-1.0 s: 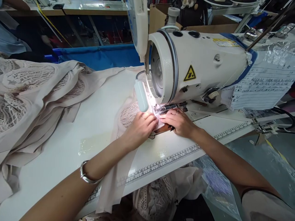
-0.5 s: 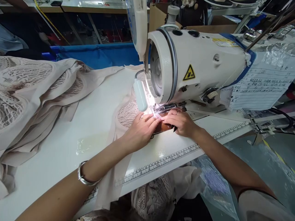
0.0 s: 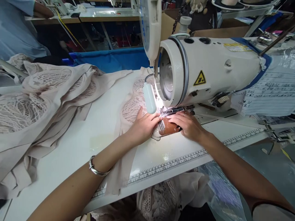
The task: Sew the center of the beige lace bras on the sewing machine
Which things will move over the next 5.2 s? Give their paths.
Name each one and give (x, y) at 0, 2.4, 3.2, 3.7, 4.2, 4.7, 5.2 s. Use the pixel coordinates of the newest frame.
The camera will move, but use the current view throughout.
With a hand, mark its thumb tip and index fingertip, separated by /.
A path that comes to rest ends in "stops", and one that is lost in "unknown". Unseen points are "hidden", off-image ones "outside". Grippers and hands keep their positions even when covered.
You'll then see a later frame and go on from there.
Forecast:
beige lace bra: (136, 106) (136, 99) stops
beige lace bra: (158, 200) (157, 162) (148, 153) (158, 146) (172, 143) (172, 144) (171, 145)
black thread snips: (179, 128) hidden (158, 164) (170, 152) (173, 121) (174, 121) (172, 124)
left hand: (156, 123)/(162, 119) (159, 171)/(150, 182) (136, 152)/(145, 147) (107, 130)/(104, 118) (167, 143)/(171, 135) (169, 137)/(167, 123) (171, 141)/(165, 123)

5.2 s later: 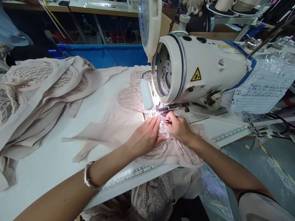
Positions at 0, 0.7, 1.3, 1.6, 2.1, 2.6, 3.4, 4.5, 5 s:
beige lace bra: (166, 142) (165, 143) (166, 143) (168, 145) (167, 143) (165, 142) (164, 137) (162, 130) (164, 132)
black thread snips: (168, 122) (163, 127) (163, 126) (167, 123) (163, 122) (174, 132) (170, 126) (170, 124) (177, 130)
left hand: (166, 138)/(160, 120) (166, 137)/(160, 119) (164, 135)/(159, 117) (162, 135)/(163, 127) (159, 129)/(159, 130) (159, 132)/(160, 131) (159, 130)/(160, 126) (161, 130)/(160, 122) (162, 131)/(160, 123)
right hand: (167, 119)/(164, 121) (166, 123)/(159, 117) (166, 122)/(160, 117) (169, 122)/(162, 118) (165, 118)/(160, 118) (169, 130)/(174, 132) (175, 125)/(160, 115) (171, 117)/(163, 119) (181, 124)/(165, 124)

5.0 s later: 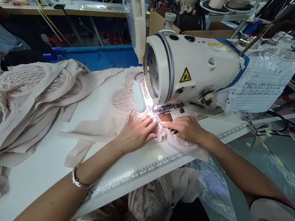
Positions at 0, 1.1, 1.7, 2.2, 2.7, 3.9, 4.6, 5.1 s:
beige lace bra: (125, 95) (125, 93) (38, 88) (78, 150) (121, 214) outside outside outside
beige lace bra: (160, 133) (156, 124) (159, 128) stops
black thread snips: (173, 131) (180, 123) (116, 120) (118, 110) (160, 182) (192, 212) (186, 210) (195, 205)
left hand: (157, 133)/(156, 124) (122, 94)/(115, 86) outside unknown
right hand: (178, 125)/(161, 125) (178, 118)/(176, 120) (118, 115)/(115, 129) (116, 103)/(116, 117) (140, 193)/(150, 193) outside outside outside/(199, 218)

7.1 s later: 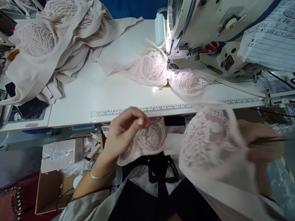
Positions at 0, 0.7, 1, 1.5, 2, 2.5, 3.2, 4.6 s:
beige lace bra: (217, 157) (167, 139) (168, 136) (166, 138) (168, 134) (167, 136) (170, 132) (198, 137)
black thread snips: (267, 141) (175, 134) (187, 129) (177, 139) (185, 131) (210, 127) (210, 121) (223, 124)
left hand: (147, 120)/(150, 123) (164, 131)/(165, 130) (162, 131)/(163, 130) (163, 130)/(163, 130) (160, 131)/(162, 131) (149, 124)/(147, 124) (148, 123)/(148, 122) (202, 124)/(187, 128)
right hand: (225, 148)/(219, 153) (175, 130)/(170, 134) (179, 125)/(174, 125) (168, 131)/(168, 134) (181, 119)/(178, 123) (196, 131)/(197, 133) (195, 117)/(195, 118) (202, 121)/(208, 120)

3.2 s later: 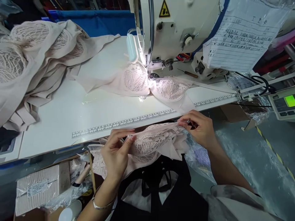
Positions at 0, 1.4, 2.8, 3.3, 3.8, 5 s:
beige lace bra: (154, 142) (176, 144) (172, 142) (215, 178) (133, 159) (136, 131)
black thread snips: (191, 125) (201, 126) (200, 128) (289, 176) (160, 140) (162, 86)
left hand: (134, 135)/(133, 134) (182, 130)/(170, 136) (175, 124)/(174, 125) (185, 154)/(197, 137) unknown
right hand: (178, 122)/(179, 123) (183, 127)/(188, 125) (187, 130)/(185, 127) (272, 214)/(241, 181) (158, 142)/(162, 146) (165, 83)/(153, 82)

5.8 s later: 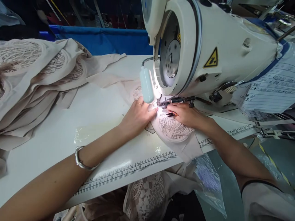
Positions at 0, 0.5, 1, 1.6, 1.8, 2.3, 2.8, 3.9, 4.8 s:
beige lace bra: (157, 117) (160, 119) (154, 125) (152, 127) (148, 125) (145, 123) (140, 118) (140, 116) (137, 111)
black thread snips: (171, 114) (171, 119) (169, 119) (173, 122) (173, 124) (173, 122) (174, 122) (174, 125) (177, 124)
left hand: (148, 112)/(155, 112) (159, 125)/(160, 114) (146, 112)/(157, 109) (159, 122)/(161, 125) (158, 117)/(161, 118) (151, 115)/(155, 119) (163, 130)/(157, 119) (154, 119)/(155, 119) (158, 123)/(161, 122)
right hand: (173, 113)/(169, 115) (175, 113)/(162, 112) (173, 114)/(162, 113) (172, 115)/(166, 119) (171, 114)/(163, 119) (173, 113)/(160, 116) (172, 114)/(161, 116) (168, 118)/(163, 122) (168, 118)/(167, 123)

